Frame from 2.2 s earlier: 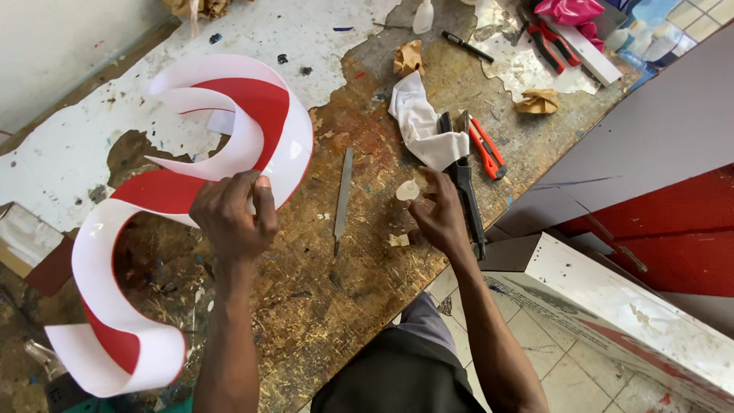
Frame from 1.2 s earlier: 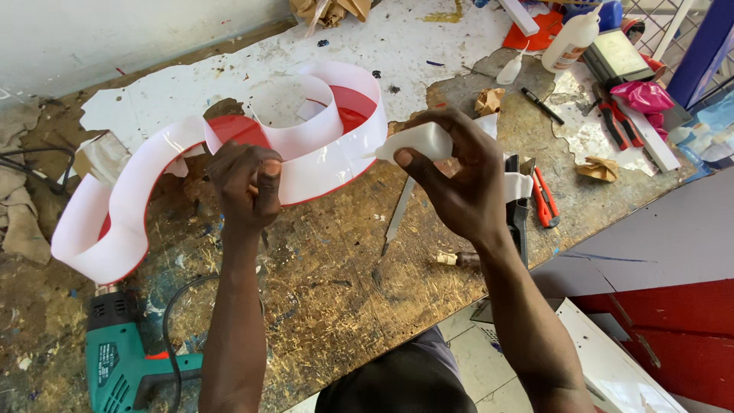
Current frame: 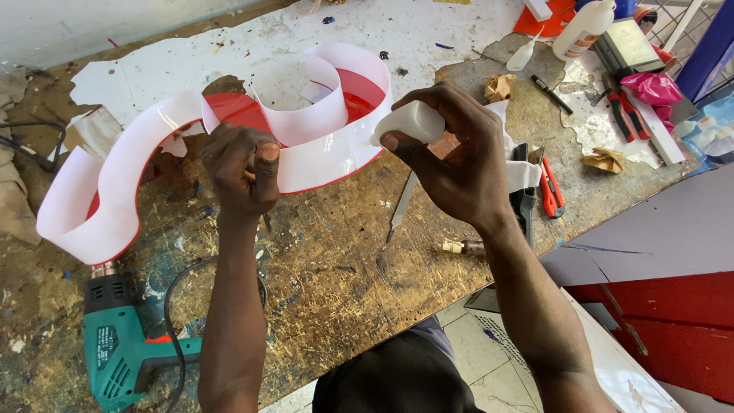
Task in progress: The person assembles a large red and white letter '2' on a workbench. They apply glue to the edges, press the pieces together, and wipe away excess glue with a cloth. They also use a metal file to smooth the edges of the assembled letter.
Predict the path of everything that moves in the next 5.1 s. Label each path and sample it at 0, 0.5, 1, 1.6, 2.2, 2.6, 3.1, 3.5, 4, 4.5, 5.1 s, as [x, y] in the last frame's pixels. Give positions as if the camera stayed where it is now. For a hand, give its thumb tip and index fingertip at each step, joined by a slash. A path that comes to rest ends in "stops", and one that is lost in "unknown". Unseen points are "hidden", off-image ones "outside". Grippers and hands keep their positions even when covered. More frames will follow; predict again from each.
red and white acrylic letter: [229, 111] [231, 110] [236, 108] [280, 140] [283, 125] [283, 123] [290, 106] [281, 100] [279, 98] [290, 124] [282, 119]
small translucent glue bottle: [409, 124] [413, 127] [416, 134] [448, 156] [451, 164] stops
brown spray bottle with cream nozzle: [471, 248] [471, 248] [471, 248] [471, 248] [471, 248] [467, 246] [444, 179] [445, 168] [431, 164] [451, 199] [467, 228]
flat metal file: [403, 202] [403, 202] [403, 202] [403, 202] [403, 202] [403, 202] [403, 202] [403, 202] [403, 202] [403, 202] [414, 185]
left hand: [270, 143]/[273, 157] [268, 142]/[271, 157] [270, 140]/[273, 150] [356, 191]/[348, 194] [353, 175]/[345, 179] [358, 180]/[341, 188] [353, 132]/[336, 161] [343, 125]/[332, 158] [340, 120]/[330, 155] [366, 179]/[344, 196] [363, 167]/[352, 173]
right hand: [382, 132]/[397, 118] [385, 136]/[402, 120] [390, 143]/[405, 123] [442, 161]/[454, 146] [450, 182]/[466, 160] [461, 260]/[457, 240] [435, 157]/[419, 181] [437, 143]/[415, 169] [425, 135]/[408, 162] [430, 192]/[445, 203] [390, 216]/[402, 203]

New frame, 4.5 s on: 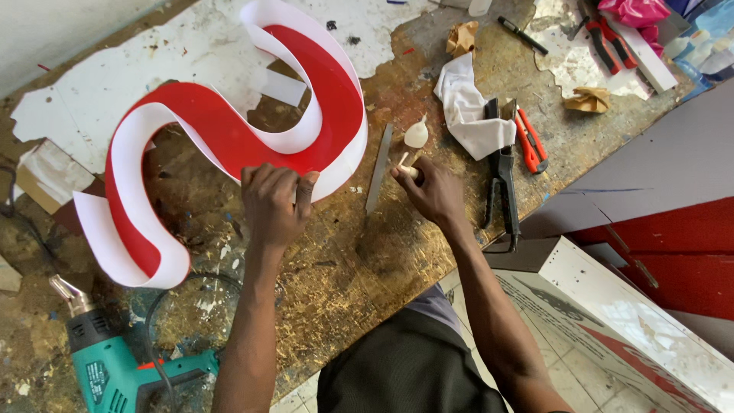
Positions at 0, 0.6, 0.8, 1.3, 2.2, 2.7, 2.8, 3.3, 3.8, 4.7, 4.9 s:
red and white acrylic letter: [220, 128] [223, 121] [225, 122] [218, 115] [225, 116] [225, 116] [225, 116] [225, 116] [227, 117] [245, 111] [241, 112]
brown spray bottle with cream nozzle: [417, 176] [439, 203] stops
flat metal file: [377, 172] [381, 164] [380, 159] [379, 166] [376, 186] [369, 173] [372, 178] [415, 145] [390, 171] [374, 172] [374, 166]
left hand: [317, 173]/[299, 194] [323, 156]/[313, 163] [325, 153]/[316, 159] [325, 149]/[323, 153] [374, 160]/[372, 148] [327, 132]/[347, 134] [292, 117]/[309, 115] [307, 133]/[331, 109] [334, 149]/[340, 150] [336, 143]/[340, 151] [335, 146]/[332, 141]
right hand: [396, 171]/[416, 179] [362, 201]/[373, 185] [372, 196]/[375, 180] [385, 192]/[388, 161] [394, 220]/[381, 186] [383, 206]/[378, 213] [395, 211]/[383, 209] [426, 181]/[419, 176] [394, 199]/[380, 209] [387, 197]/[371, 206] [388, 190]/[371, 188]

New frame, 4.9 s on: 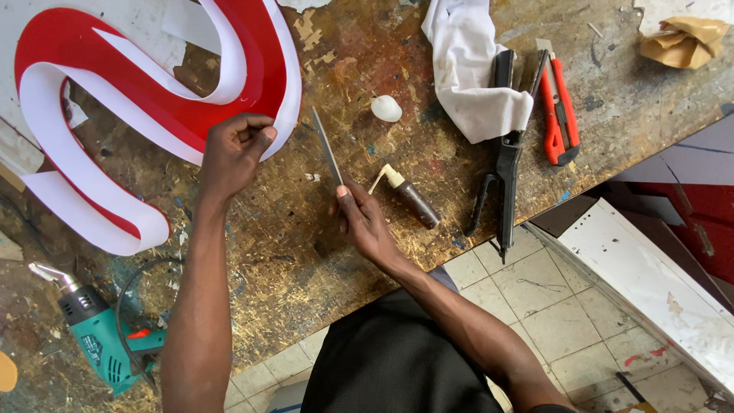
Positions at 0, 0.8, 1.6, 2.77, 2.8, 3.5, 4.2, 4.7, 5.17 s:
red and white acrylic letter: [143, 92] [154, 118] [149, 112] [154, 113] [157, 117] [157, 114] [140, 136] [114, 163] [84, 144]
flat metal file: [329, 154] [319, 121] [321, 109] [315, 100] [316, 109] [318, 83] [294, 95] [274, 84] [296, 130]
left hand: [275, 129]/[274, 119] [307, 116]/[309, 126] [309, 116]/[312, 133] [305, 99]/[307, 121] [304, 106]/[305, 128] [308, 102]/[311, 122] [274, 127]/[267, 146] [226, 153]/[223, 189] [208, 160]/[192, 189]
right hand: [343, 191]/[326, 181] [310, 161]/[320, 130] [303, 154]/[314, 126] [303, 158]/[310, 128] [305, 155]/[312, 124] [309, 121]/[312, 91] [293, 157]/[300, 114] [278, 165]/[286, 119] [292, 193]/[307, 149]

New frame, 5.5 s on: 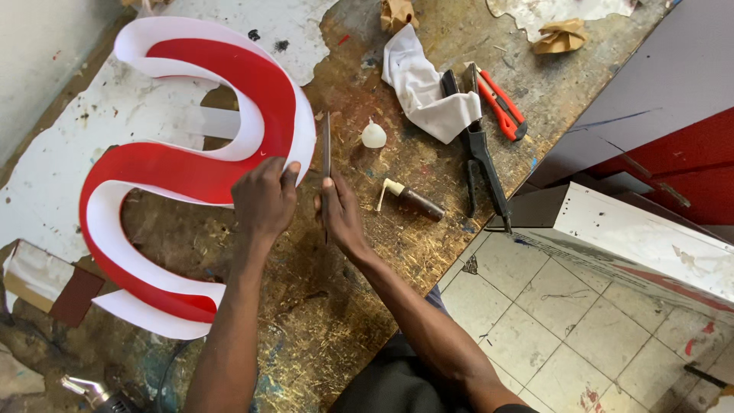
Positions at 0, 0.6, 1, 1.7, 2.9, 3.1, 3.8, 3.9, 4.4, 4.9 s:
red and white acrylic letter: [178, 172] [198, 160] [180, 166] [104, 147] [53, 177] [57, 184] [59, 193] [55, 192] [61, 189] [71, 194]
flat metal file: [327, 161] [340, 171] [318, 141] [231, 96] [212, 77] [199, 82] [225, 70] [217, 95] [220, 66] [219, 68]
left hand: [296, 164]/[287, 174] [291, 170]/[280, 154] [256, 175]/[255, 193] [204, 140]/[164, 93] [181, 136]/[120, 85] [196, 142]/[140, 92] [192, 158]/[142, 105] [191, 156]/[145, 106] [194, 150]/[148, 100] [210, 151]/[164, 101]
right hand: [329, 180]/[324, 159] [345, 194]/[340, 178] [326, 175]/[327, 153] [259, 159]/[250, 124] [252, 153]/[239, 113] [246, 136]/[225, 95] [255, 135]/[242, 98] [257, 159]/[239, 123] [254, 132]/[236, 94] [244, 133]/[236, 92]

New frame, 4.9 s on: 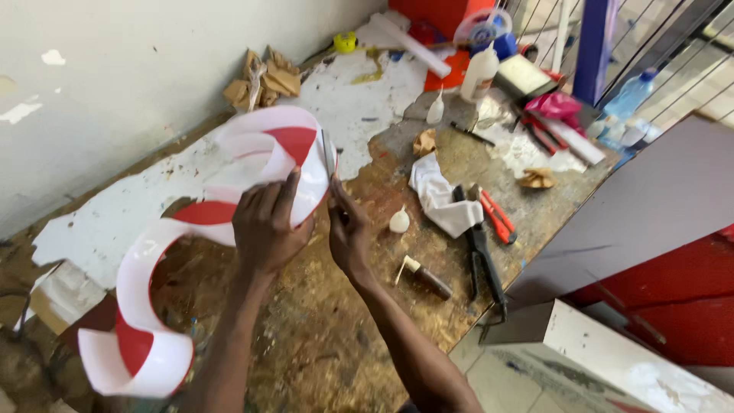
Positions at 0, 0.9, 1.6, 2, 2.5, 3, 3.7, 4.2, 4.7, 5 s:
red and white acrylic letter: [212, 213] [200, 219] [198, 213] [200, 212] [197, 212] [202, 212] [195, 225] [178, 231] [161, 236] [152, 240]
flat metal file: [329, 158] [310, 179] [351, 196] [350, 184] [360, 179] [303, 277] [286, 319] [312, 270] [296, 315] [334, 217]
left hand: [303, 207]/[298, 169] [298, 207]/[282, 160] [271, 240]/[234, 189] [267, 258]/[219, 216] [264, 265]/[208, 220] [276, 251]/[235, 214] [254, 284]/[198, 246] [247, 297]/[190, 253] [227, 299]/[156, 263] [229, 296]/[155, 258]
right hand: [330, 200]/[335, 173] [327, 232]/[322, 200] [334, 208]/[327, 193] [318, 205]/[328, 189] [328, 197]/[341, 176] [308, 280]/[306, 241] [298, 297]/[271, 268] [305, 274]/[292, 243] [289, 310]/[280, 278] [328, 238]/[321, 202]

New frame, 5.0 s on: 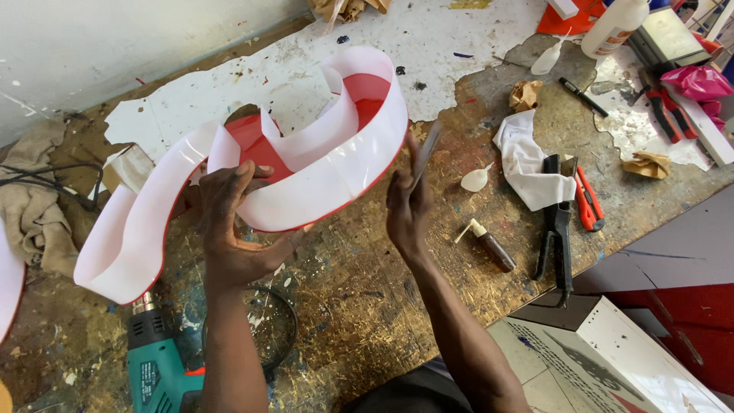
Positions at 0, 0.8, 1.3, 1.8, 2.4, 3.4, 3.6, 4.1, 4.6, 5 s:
red and white acrylic letter: [244, 143] [244, 142] [252, 139] [263, 140] [244, 132] [253, 138] [260, 137] [276, 140] [287, 141] [286, 139]
flat metal file: [422, 161] [445, 147] [405, 178] [412, 175] [440, 130] [450, 153] [456, 150] [461, 171] [458, 172] [470, 166]
left hand: [307, 221]/[248, 164] [305, 222]/[241, 164] [317, 216]/[261, 158] [315, 206]/[269, 153] [327, 133]/[264, 33] [355, 156]/[327, 84] [360, 161]/[337, 96] [371, 176]/[350, 118] [379, 170]/[362, 122] [378, 173]/[365, 122]
right hand: [412, 183]/[409, 141] [435, 157]/[416, 144] [363, 196]/[363, 199] [366, 202]/[366, 196] [372, 133]/[377, 125] [402, 141]/[402, 142] [405, 144]/[408, 154] [408, 155]/[412, 153] [413, 156]/[417, 152] [415, 155]/[417, 155]

